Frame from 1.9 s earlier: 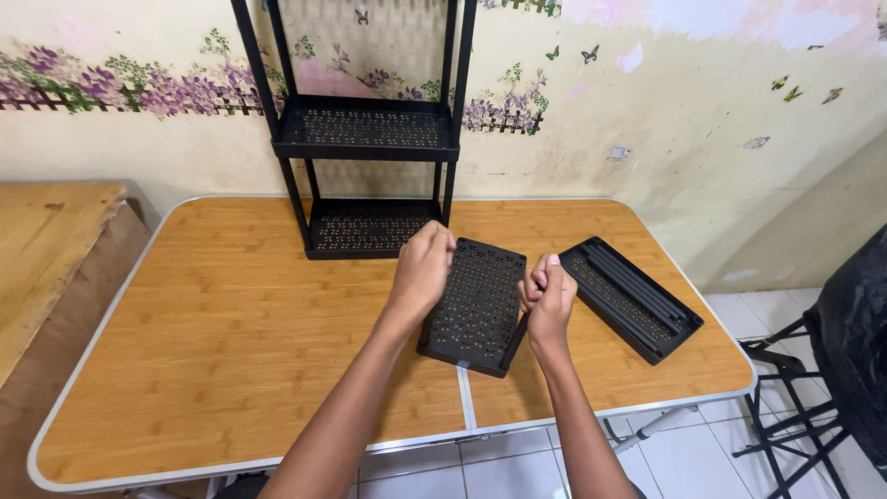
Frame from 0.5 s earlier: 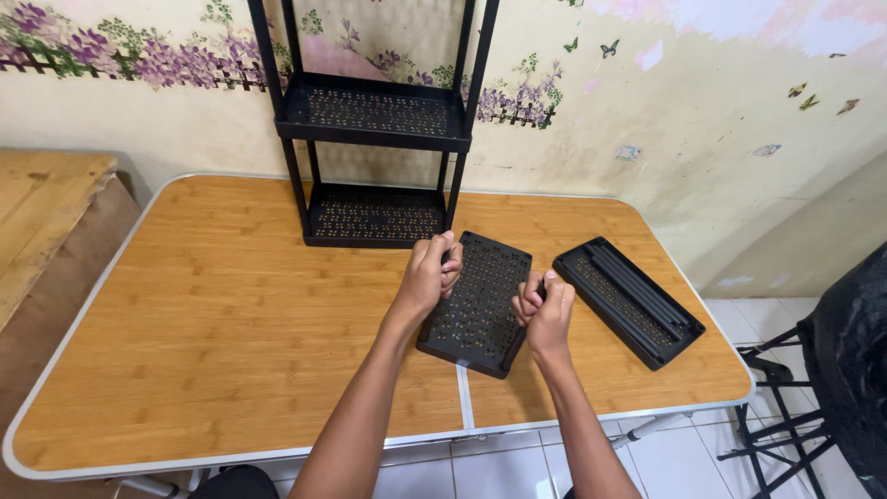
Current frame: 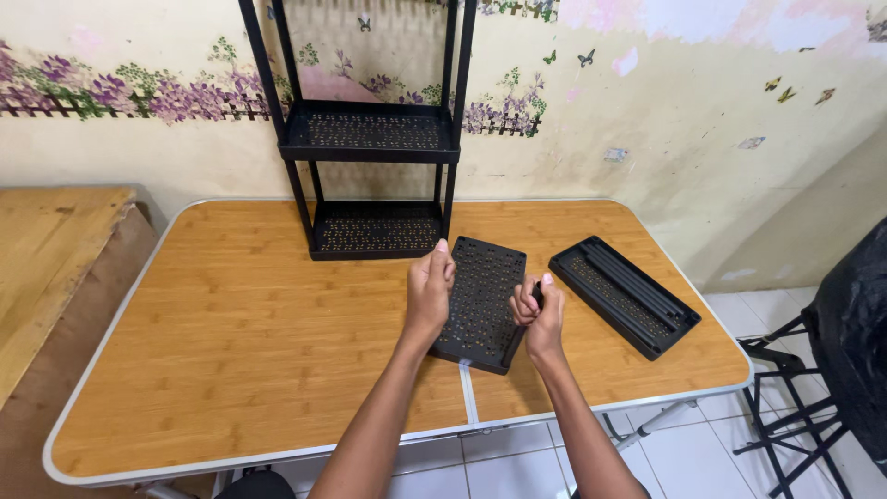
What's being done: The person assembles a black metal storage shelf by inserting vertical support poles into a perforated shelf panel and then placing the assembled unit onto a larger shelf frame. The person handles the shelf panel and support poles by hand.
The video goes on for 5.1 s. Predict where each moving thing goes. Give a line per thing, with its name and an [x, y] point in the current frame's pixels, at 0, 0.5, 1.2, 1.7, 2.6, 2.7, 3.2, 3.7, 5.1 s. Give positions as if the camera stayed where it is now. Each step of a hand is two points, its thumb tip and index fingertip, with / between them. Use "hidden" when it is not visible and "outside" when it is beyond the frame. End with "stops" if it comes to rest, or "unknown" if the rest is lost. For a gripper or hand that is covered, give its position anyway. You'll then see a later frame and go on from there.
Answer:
black perforated shelf panel: [477, 305] [487, 307] [484, 324] [482, 329] [510, 317] [517, 319] [524, 314] stops
black support pole: [434, 294] [422, 297] [407, 270] [399, 282] [460, 231] [470, 231] [478, 226] stops
black support pole: [523, 324] [513, 340] [456, 333] [453, 342] [447, 293] [457, 291] [466, 282] stops
left hand: [439, 242]/[445, 280] [423, 250]/[425, 259] [404, 268]/[402, 238] [464, 299]/[475, 310] [461, 236]/[457, 266] [476, 238]/[470, 264] [479, 226]/[477, 257] [472, 290]/[476, 282] [480, 246]/[473, 277]
right hand: [550, 274]/[535, 308] [537, 294]/[518, 328] [482, 292]/[456, 295] [505, 339]/[508, 319] [552, 338]/[550, 323] [560, 338]/[557, 324] [565, 337]/[564, 322] stops

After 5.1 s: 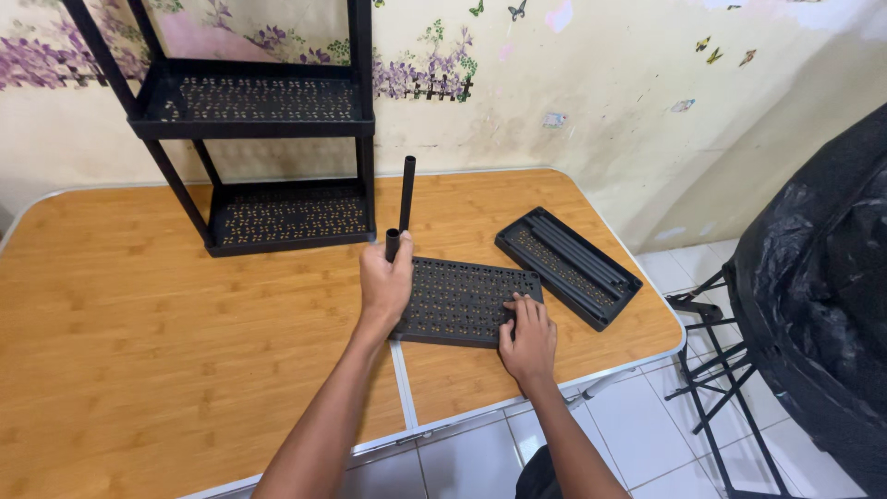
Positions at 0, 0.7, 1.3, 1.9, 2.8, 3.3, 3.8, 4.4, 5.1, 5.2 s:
black perforated shelf panel: [466, 304] [467, 304] [466, 304] [464, 312] [458, 317] [452, 325] [442, 325] [456, 296] [445, 286] [448, 284]
black support pole: [392, 281] [427, 181] stops
black support pole: hidden hidden [561, 274] [555, 276] [563, 261] [507, 259] [507, 266] [510, 271] [463, 287] [465, 286]
left hand: [409, 234]/[403, 272] [400, 291]/[376, 278] [513, 303]/[518, 282] [548, 294]/[544, 267] [503, 318]/[496, 290] [491, 342]/[496, 317] [447, 344]/[418, 314] [433, 295]/[421, 273] [422, 316]/[439, 281] [459, 317]/[453, 278]
right hand: [510, 322]/[510, 304] [508, 323]/[508, 306] [522, 325]/[519, 304] [588, 300]/[589, 282] [580, 306]/[584, 302] [523, 297]/[529, 296] [518, 309]/[523, 309] [516, 313]/[509, 313] [482, 334]/[480, 311] [478, 334]/[480, 312]

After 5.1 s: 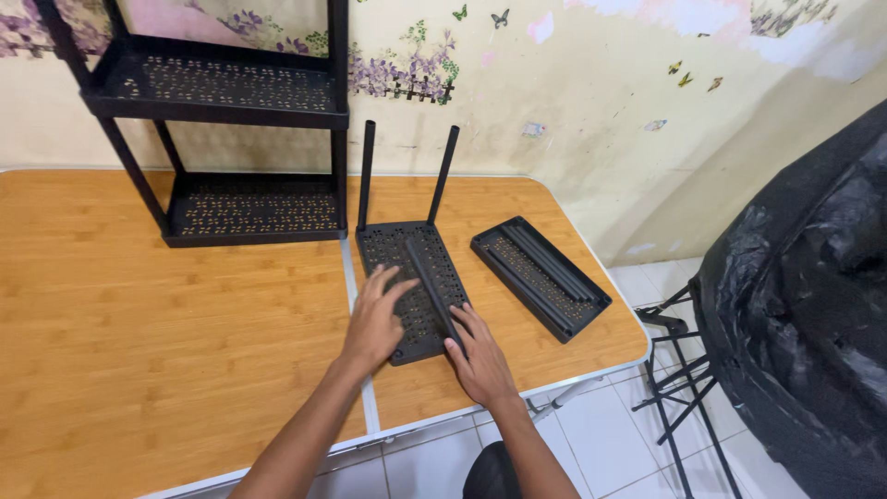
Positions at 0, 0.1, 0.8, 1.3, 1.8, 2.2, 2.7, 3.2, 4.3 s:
black perforated shelf panel: [414, 290] [417, 288] [420, 287] [425, 289] [430, 286] [428, 289] [433, 294] stops
black support pole: [432, 291] [434, 291] [398, 274] [408, 297] [407, 294] [406, 298] [405, 305] [404, 305] [398, 306]
left hand: [389, 319]/[409, 284] [426, 322]/[423, 281] [420, 260]/[418, 282] [424, 285]/[420, 304] [420, 285]/[420, 297] [421, 241]/[426, 277] [412, 246]/[417, 286] [414, 247]/[415, 287] [408, 239]/[416, 282]
right hand: [448, 340]/[448, 317] [445, 340]/[449, 317] [420, 354]/[432, 317] [421, 357]/[433, 321] [424, 352]/[437, 318] [423, 359]/[435, 323] stops

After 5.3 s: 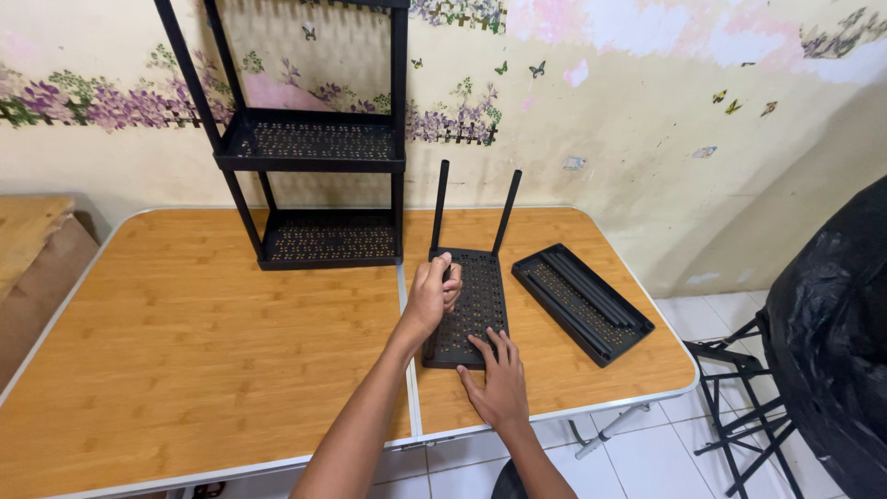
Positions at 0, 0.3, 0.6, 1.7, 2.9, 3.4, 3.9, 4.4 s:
left hand: [445, 254]/[441, 291] [445, 253]/[442, 291] [443, 247]/[441, 285] [442, 249]/[454, 286] [439, 252]/[458, 282] [451, 263]/[457, 298] [448, 259]/[442, 297] [449, 258]/[443, 298]

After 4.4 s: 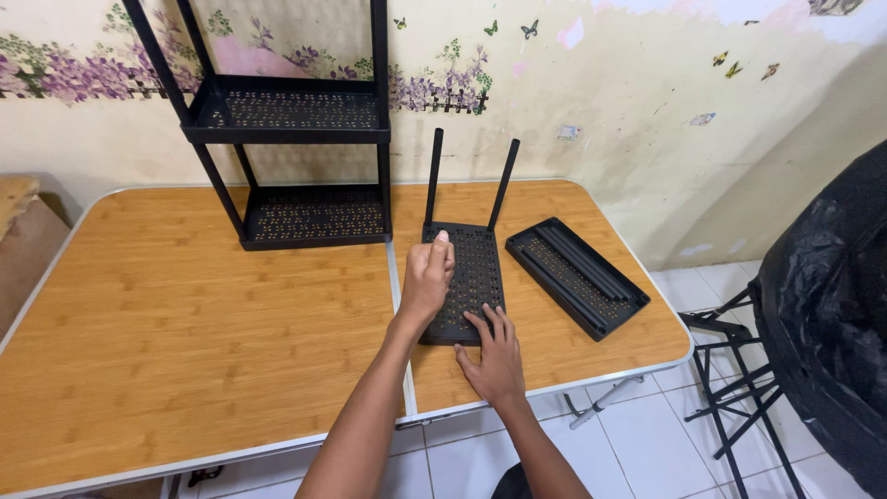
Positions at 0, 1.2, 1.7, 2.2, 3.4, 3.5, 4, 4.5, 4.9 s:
left hand: [443, 233]/[437, 275] [430, 240]/[433, 276] [439, 231]/[431, 269] [440, 233]/[436, 271] [446, 239]/[442, 273] [445, 237]/[444, 271] [438, 234]/[449, 258] [446, 235]/[444, 265] [442, 239]/[450, 269]

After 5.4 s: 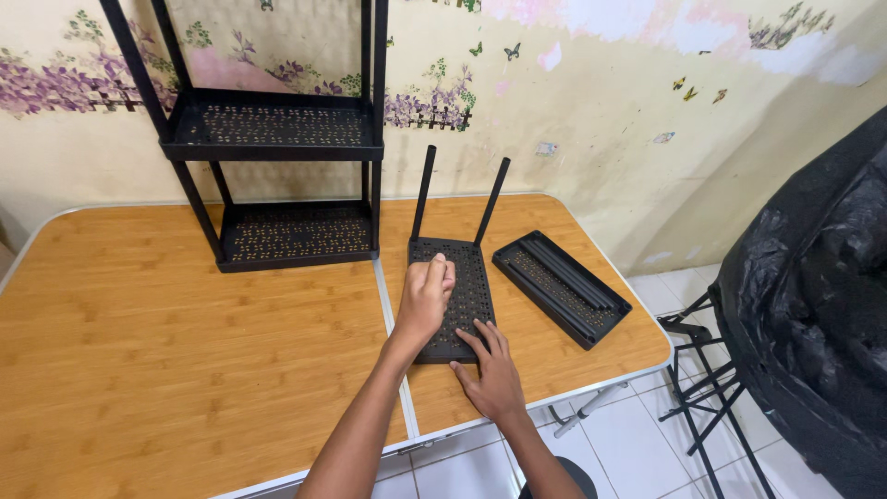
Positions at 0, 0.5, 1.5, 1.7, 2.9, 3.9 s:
left hand: [438, 254]/[439, 293] [436, 277]/[441, 304] [440, 245]/[442, 284] [445, 252]/[443, 290] [429, 250]/[431, 289] [432, 260]/[434, 296]

